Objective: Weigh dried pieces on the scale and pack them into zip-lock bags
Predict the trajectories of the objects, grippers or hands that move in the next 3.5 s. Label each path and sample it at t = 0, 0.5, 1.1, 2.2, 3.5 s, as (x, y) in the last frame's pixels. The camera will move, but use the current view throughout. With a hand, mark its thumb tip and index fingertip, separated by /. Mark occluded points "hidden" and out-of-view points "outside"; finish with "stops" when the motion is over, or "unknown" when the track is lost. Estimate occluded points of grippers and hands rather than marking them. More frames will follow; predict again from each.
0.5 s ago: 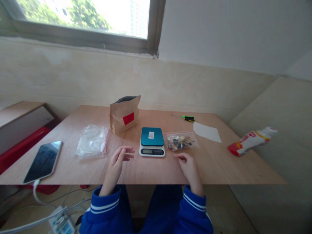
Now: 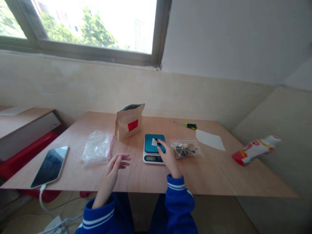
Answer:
brown paper pouch with red label: (130, 122) (130, 122) (139, 130) (138, 135) (137, 130)
left hand: (122, 155)/(128, 156) (129, 132)/(114, 121) (127, 135)/(129, 132) (123, 138)/(129, 136) (121, 132)/(125, 130)
right hand: (159, 146)/(157, 140) (177, 161)/(172, 158) (154, 139)/(147, 134) unknown

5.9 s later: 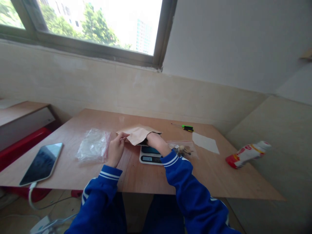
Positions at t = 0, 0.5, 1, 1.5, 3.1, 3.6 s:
brown paper pouch with red label: (136, 135) (136, 134) (135, 131) (136, 130) (132, 124) (131, 123)
curved dark and tan dried piece: hidden (148, 132) (156, 127) (164, 134) (159, 147) (159, 147)
dark dried piece: hidden hidden (146, 129) (156, 140) stops
left hand: (124, 138)/(129, 136) (123, 136)/(127, 134) (121, 133)/(125, 131) (121, 132)/(124, 131) (119, 124)/(120, 124) (118, 129)/(118, 126)

